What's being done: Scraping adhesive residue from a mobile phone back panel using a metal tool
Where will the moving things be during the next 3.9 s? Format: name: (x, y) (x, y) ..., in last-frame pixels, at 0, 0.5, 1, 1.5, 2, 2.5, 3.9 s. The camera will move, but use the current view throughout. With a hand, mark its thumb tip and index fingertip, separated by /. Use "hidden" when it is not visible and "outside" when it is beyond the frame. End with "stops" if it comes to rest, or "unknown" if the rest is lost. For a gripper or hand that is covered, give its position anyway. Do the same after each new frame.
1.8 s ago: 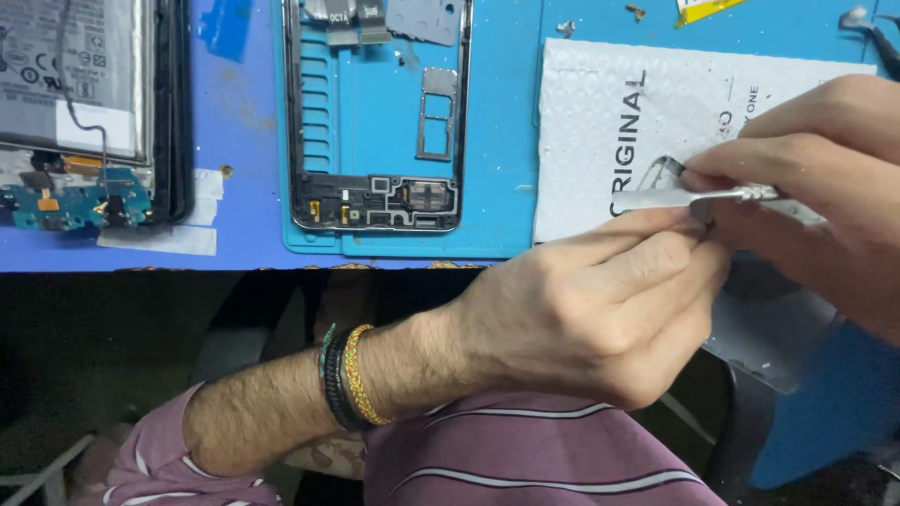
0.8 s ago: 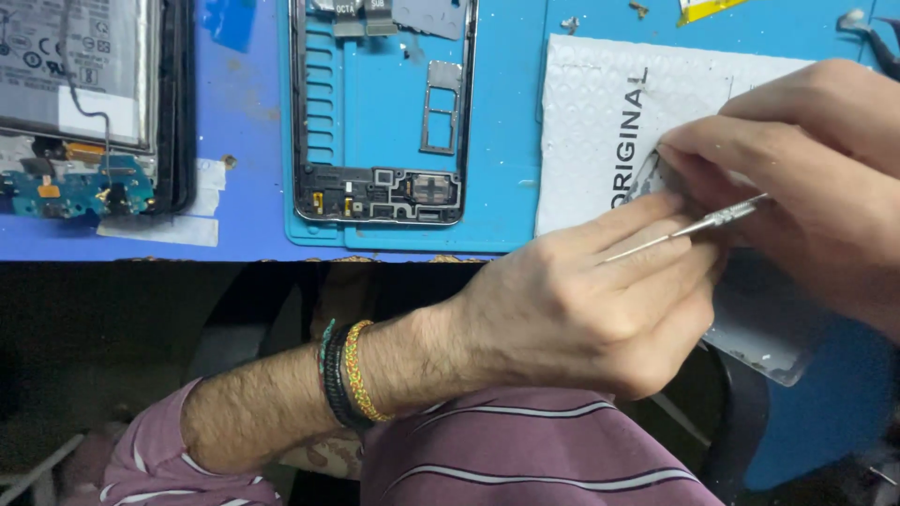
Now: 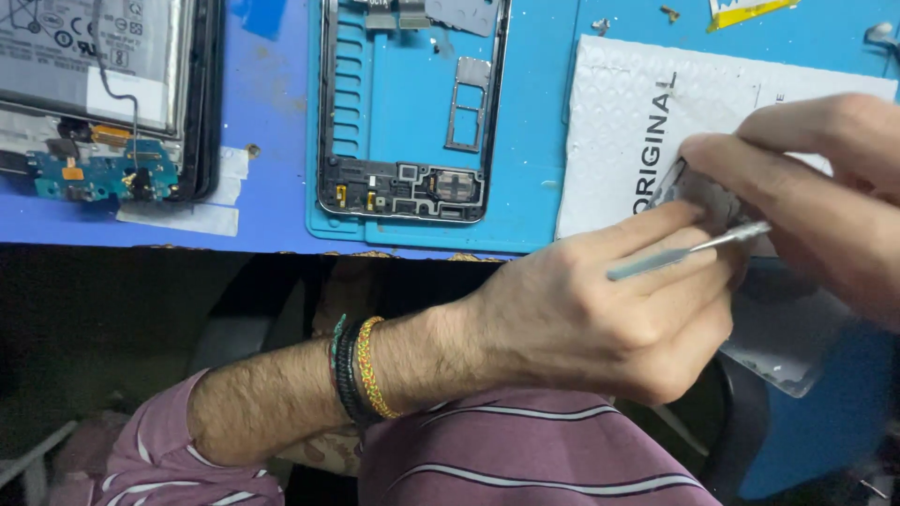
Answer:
metal scraping tool: (720, 240) (699, 207) (804, 145) (728, 222) (733, 232) (741, 234) (686, 190)
left hand: (720, 290)/(718, 281) (728, 294)/(722, 274) (725, 300)/(726, 271) (721, 294)/(717, 286) (713, 287)/(715, 281) (709, 289)/(714, 277) (707, 287)/(689, 286)
right hand: (795, 171)/(687, 144) (719, 180)/(709, 156) (724, 153)/(798, 193) (705, 175)/(700, 163) (695, 175)/(696, 150) (700, 161)/(699, 144) (732, 149)/(757, 146)

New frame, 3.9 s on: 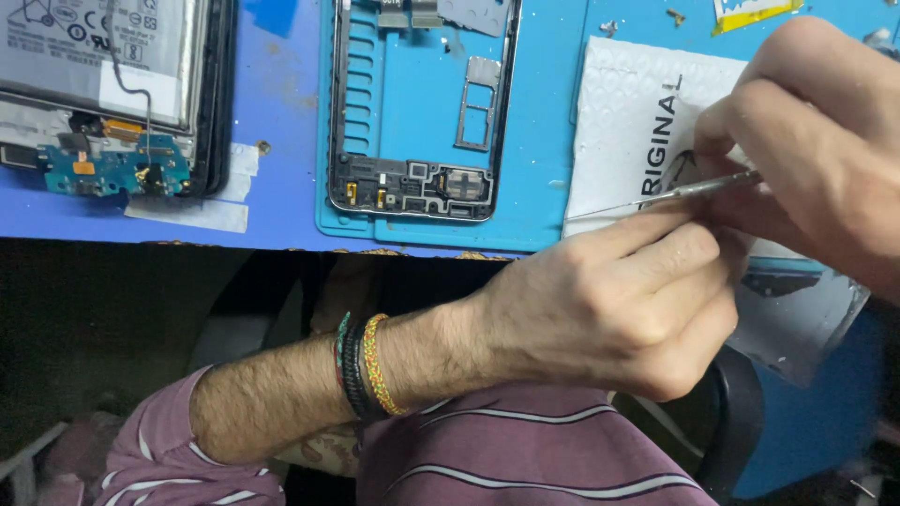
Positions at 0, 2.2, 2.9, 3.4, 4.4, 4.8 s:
metal scraping tool: (696, 188) (874, 224) (820, 291) (802, 301) (814, 293) (804, 271)
translucent grey phone back panel: (747, 268) (842, 266) (844, 275) (789, 264) (775, 258) (772, 258)
left hand: (724, 280)/(703, 281) (827, 268)/(792, 254) (848, 283)/(830, 248) (807, 256)/(781, 245) (762, 278)/(766, 235) (767, 277)/(766, 235)
right hand: (742, 148)/(767, 145) outside/(850, 211) (806, 296)/(784, 266) (818, 318)/(788, 277) (818, 294)/(798, 272) (791, 274)/(797, 244)

